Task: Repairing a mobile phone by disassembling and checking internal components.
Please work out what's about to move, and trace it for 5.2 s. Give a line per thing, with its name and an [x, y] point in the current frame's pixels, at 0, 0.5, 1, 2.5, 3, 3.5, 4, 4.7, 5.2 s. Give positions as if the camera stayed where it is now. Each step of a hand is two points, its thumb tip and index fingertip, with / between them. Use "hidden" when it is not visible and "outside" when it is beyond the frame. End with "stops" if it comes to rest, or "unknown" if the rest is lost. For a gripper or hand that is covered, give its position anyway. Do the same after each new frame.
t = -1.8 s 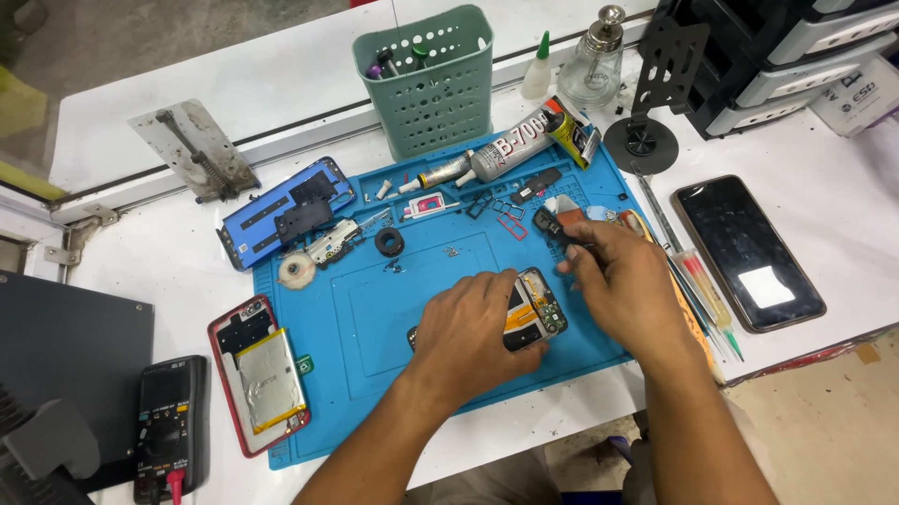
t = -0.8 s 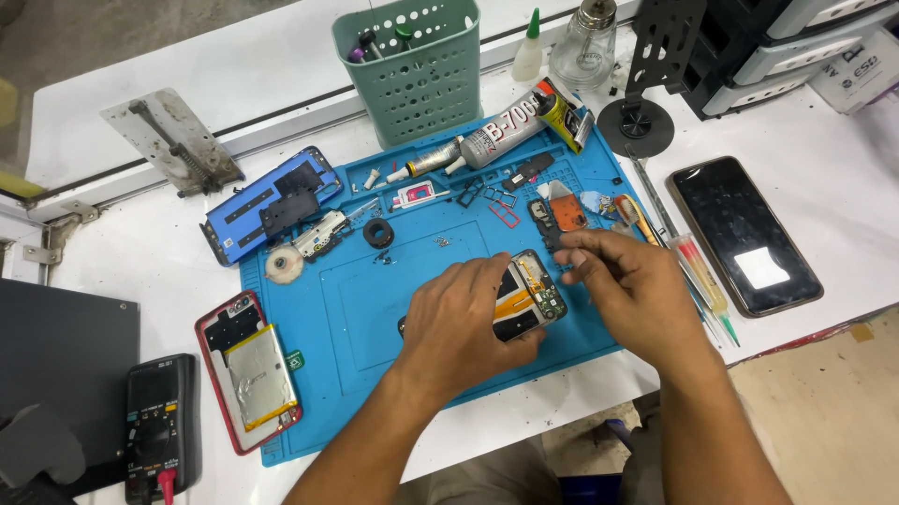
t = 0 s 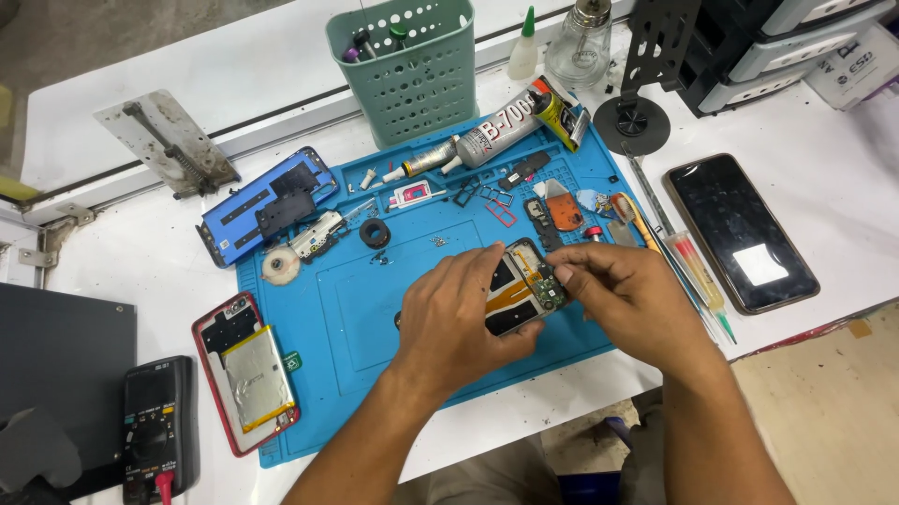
opened phone chassis with orange flex cables: [496, 293] [489, 288] [488, 287] [464, 260] [474, 267] [477, 269] [476, 267] [468, 259] [460, 256]
left hand: [532, 315]/[498, 244] [528, 308]/[488, 242] [529, 307]/[489, 240] [394, 232]/[488, 230] [407, 233]/[502, 250] [412, 231]/[494, 258] [407, 233]/[496, 253] [400, 237]/[493, 237] [431, 246]/[492, 231]
right hand: [569, 276]/[548, 261] [567, 284]/[539, 274] [565, 289]/[541, 266] [491, 317]/[482, 300] [476, 325]/[477, 321] [483, 323]/[478, 319] [481, 320]/[474, 317] [479, 320]/[483, 319] [475, 324]/[480, 328]

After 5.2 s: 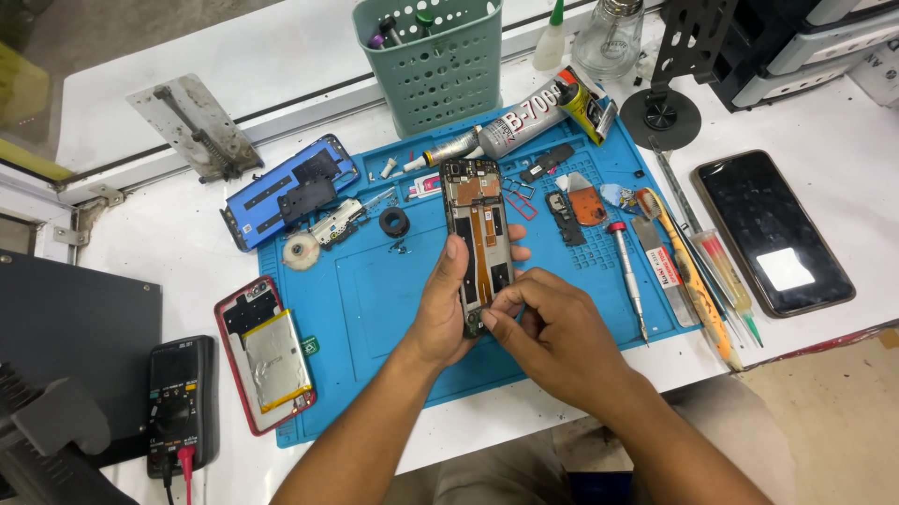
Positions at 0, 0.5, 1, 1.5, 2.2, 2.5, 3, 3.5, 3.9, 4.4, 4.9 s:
opened phone chassis with orange flex cables: [478, 244] [454, 227] [445, 227] [444, 234] [446, 238] [447, 238] [457, 242] stops
left hand: [450, 233]/[511, 220] [469, 258]/[457, 195] [453, 261]/[445, 195] [431, 249]/[458, 204] [421, 242]/[476, 208] [415, 236]/[483, 211] [396, 223]/[487, 206] [410, 233]/[475, 189] [412, 233]/[476, 192] [415, 232]/[473, 192] [420, 231]/[463, 188]
right hand: [491, 312]/[495, 317] [493, 317]/[493, 313] [487, 318]/[491, 316] [487, 317]/[486, 316] [490, 303]/[491, 305] [492, 303]/[492, 305] [510, 297]/[491, 299] [504, 326]/[496, 304] [506, 333]/[490, 315] [501, 335]/[494, 306] [701, 269]/[695, 243]

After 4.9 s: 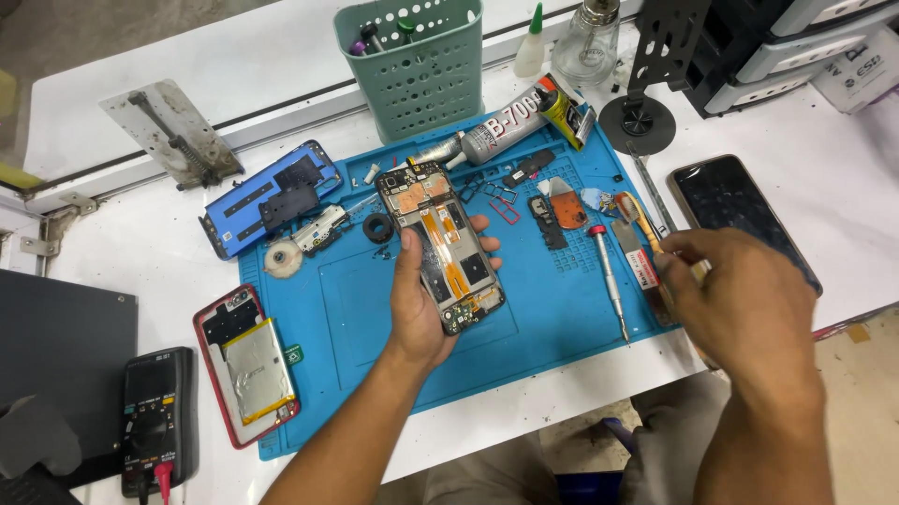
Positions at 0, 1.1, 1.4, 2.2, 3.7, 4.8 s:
metal scalpel: hidden [674, 238] [698, 237] [794, 233] [564, 265] [553, 274]
left hand: [405, 239]/[448, 196] [413, 240]/[459, 202] [414, 240]/[456, 199] [409, 237]/[454, 197] [399, 236]/[459, 199] [401, 230]/[465, 209]
right hand: [681, 273]/[674, 247] [655, 239]/[664, 237] [670, 236]/[671, 239] [869, 216]/[819, 207] [557, 284]/[569, 254] [538, 292]/[558, 271]

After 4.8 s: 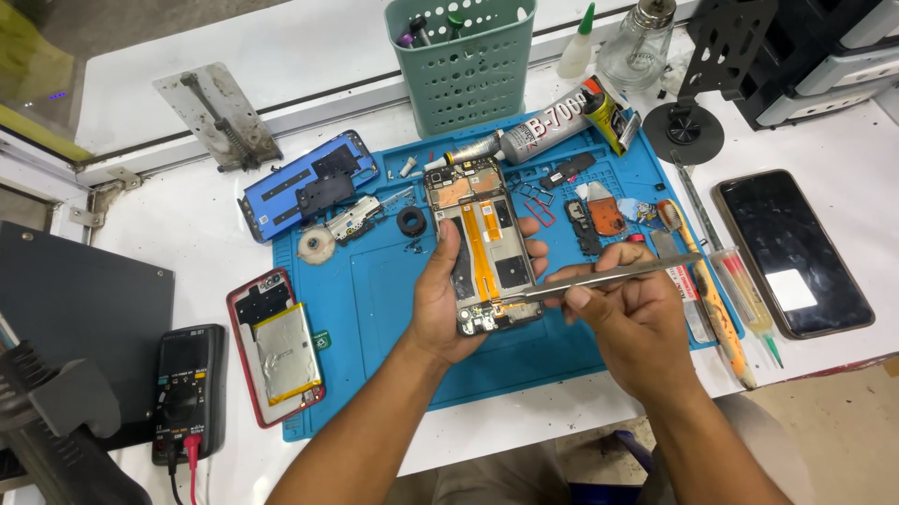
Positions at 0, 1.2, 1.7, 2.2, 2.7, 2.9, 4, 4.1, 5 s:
opened phone chassis with orange flex cables: [483, 245] [488, 246] [486, 247] [487, 247] [479, 246] [476, 245] [468, 243] [464, 243] [434, 239]
metal scalpel: [598, 278] [595, 283] [595, 282] [595, 281] [646, 305] [632, 342] [602, 345] [600, 345] [589, 339]
left hand: [443, 222]/[507, 206] [449, 219]/[519, 217] [451, 221]/[518, 219] [453, 222]/[518, 222] [438, 219]/[503, 209] [436, 220]/[494, 206] [429, 220]/[485, 205] [425, 220]/[480, 205] [412, 228]/[446, 197]
right hand: [577, 295]/[599, 275] [575, 292]/[574, 281] [575, 293]/[572, 280] [576, 291]/[572, 281] [599, 311]/[612, 306] [576, 342]/[594, 334] [553, 338]/[567, 335] [553, 337]/[567, 337] [561, 329]/[566, 330]

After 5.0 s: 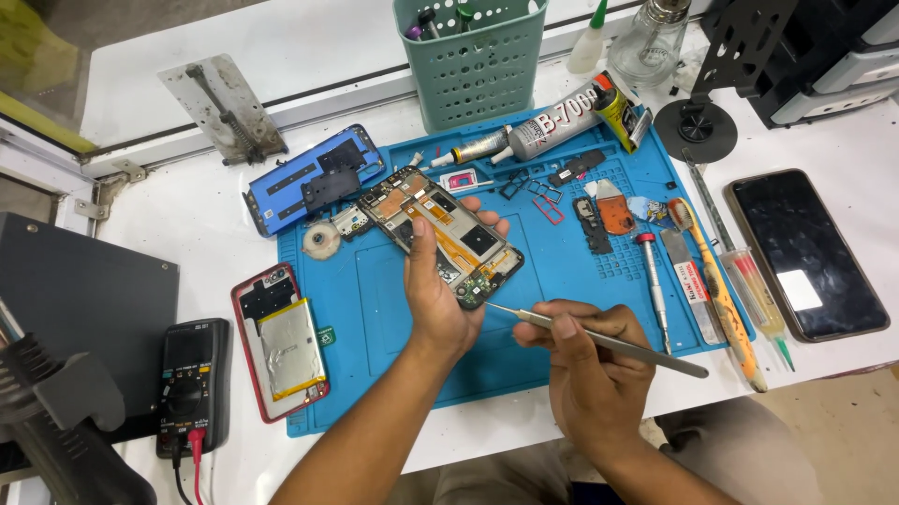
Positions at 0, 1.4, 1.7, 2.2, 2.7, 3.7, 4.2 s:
metal scalpel: [597, 339] [530, 398] [528, 397] [523, 395] [520, 392] [570, 384] [536, 410]
left hand: [419, 224]/[453, 193] [402, 218]/[455, 194] [403, 218]/[454, 195] [402, 219]/[458, 197] [403, 219]/[453, 198] stops
right hand: [569, 330]/[574, 330] [496, 374]/[522, 378] [493, 370]/[516, 375] [492, 367]/[527, 394] [491, 368]/[517, 386] [523, 359]/[545, 362] [497, 372]/[517, 382]

